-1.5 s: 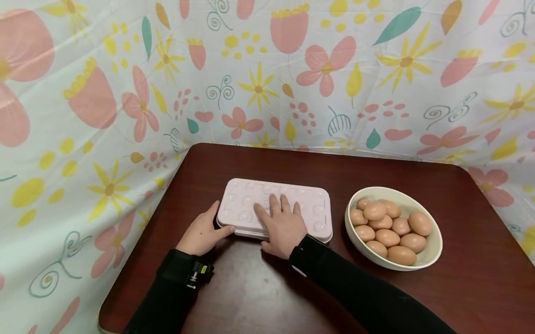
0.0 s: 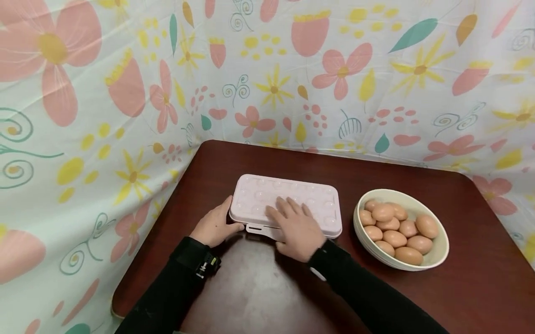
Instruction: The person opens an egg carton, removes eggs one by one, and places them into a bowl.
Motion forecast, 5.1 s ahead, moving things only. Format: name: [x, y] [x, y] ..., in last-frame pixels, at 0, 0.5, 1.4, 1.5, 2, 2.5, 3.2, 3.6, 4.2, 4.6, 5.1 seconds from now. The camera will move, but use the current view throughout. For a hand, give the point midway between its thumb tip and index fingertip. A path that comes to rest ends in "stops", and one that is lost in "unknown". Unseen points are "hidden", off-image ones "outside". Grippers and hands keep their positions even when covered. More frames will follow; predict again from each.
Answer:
pink plastic egg carton: [286, 207] [286, 206] [288, 200] [288, 200] [288, 196] [295, 191] stops
right hand: [281, 225] [317, 232] [323, 216] [324, 210] [330, 182] [338, 151] [337, 130] [340, 136] [343, 139] [343, 153] [344, 152]

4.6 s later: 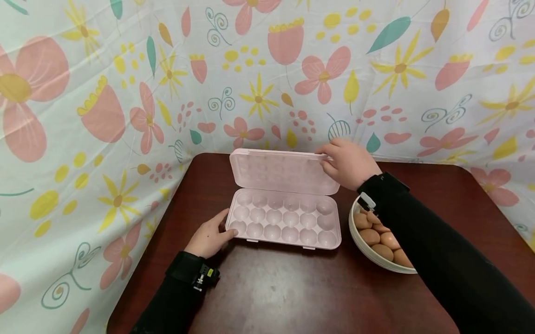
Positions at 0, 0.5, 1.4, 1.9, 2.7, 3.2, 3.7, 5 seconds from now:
brown egg: [377, 214] [377, 214] [377, 214] [380, 215] [346, 209] [302, 207] [267, 203] hidden
left hand: [240, 219] [239, 219] [275, 204] [351, 213] [350, 211] [314, 206] [280, 202] [276, 198]
right hand: [327, 158] [329, 157] [384, 197] [381, 216] [361, 216] [315, 214] [300, 216] [315, 223]

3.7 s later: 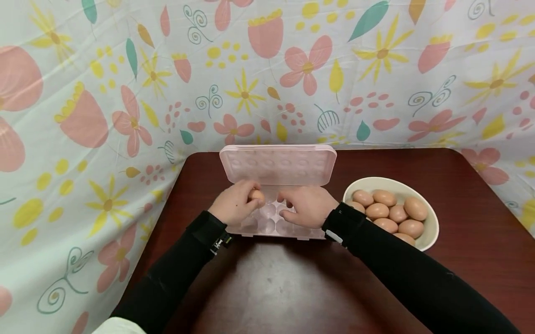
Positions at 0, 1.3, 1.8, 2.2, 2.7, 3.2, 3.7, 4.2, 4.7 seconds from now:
brown egg: [257, 198] hidden [239, 195] stops
brown egg: [415, 208] [415, 208] [414, 207] [413, 207] [412, 206] [411, 209] [379, 207] [334, 206] [313, 210]
left hand: [270, 196] [267, 193] [310, 211] [333, 217] [362, 216] [359, 215] [357, 210] [347, 208] [327, 211]
right hand: [289, 208] [305, 214] [351, 199] [390, 206] [416, 208] [414, 214] [376, 198] [338, 195] [318, 199]

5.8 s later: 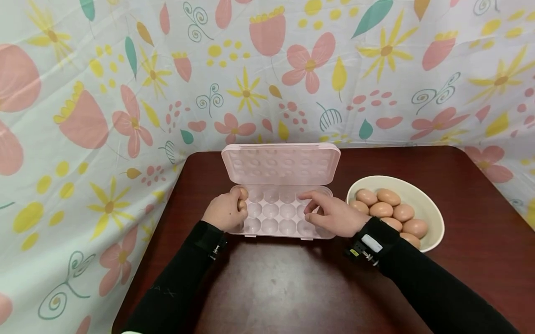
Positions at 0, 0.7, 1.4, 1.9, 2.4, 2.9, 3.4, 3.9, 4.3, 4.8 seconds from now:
brown egg: [359, 207] [359, 207] [359, 207] [359, 207] [360, 211] [363, 204] [341, 205] [321, 210] [296, 211] [250, 215]
left hand: [249, 203] [260, 200] [313, 210] [337, 220] [344, 220] [343, 215] [345, 207] [336, 211] [309, 213] [262, 215]
right hand: [310, 207] [319, 210] [369, 197] [371, 216] [371, 215] [375, 205] [350, 204] [328, 209] [308, 214] [301, 223]

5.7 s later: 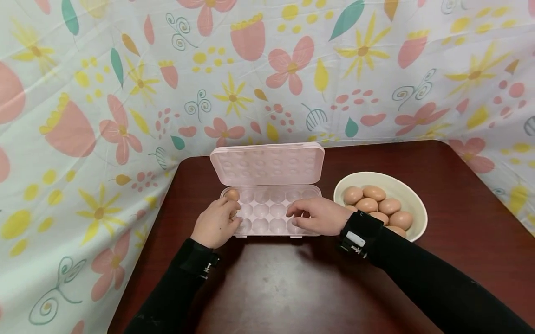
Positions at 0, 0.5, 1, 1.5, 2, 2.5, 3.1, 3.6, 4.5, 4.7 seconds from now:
brown egg: [353, 195] [353, 195] [353, 195] [353, 195] [347, 197] [347, 196] [332, 192] [314, 199] [266, 202] [253, 203]
left hand: [248, 215] [297, 206] [324, 206] [327, 208] [324, 210] [322, 211] [325, 203] [324, 203] [278, 202] [266, 201]
right hand: [300, 219] [322, 201] [353, 188] [356, 197] [362, 200] [357, 202] [340, 196] [321, 202] [303, 204] [304, 206]

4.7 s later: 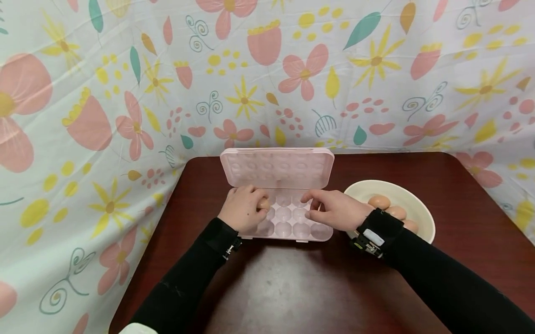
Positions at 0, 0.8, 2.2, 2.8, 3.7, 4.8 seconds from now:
brown egg: [262, 204] [252, 211] [250, 211] [250, 211] [250, 211] hidden
brown egg: hidden hidden [354, 221] [354, 220] [325, 208] [289, 212]
left hand: [274, 203] [264, 210] [313, 221] [314, 223] [323, 214] [300, 211]
right hand: [312, 209] [315, 211] [360, 221] [362, 222] [329, 209] [299, 210]

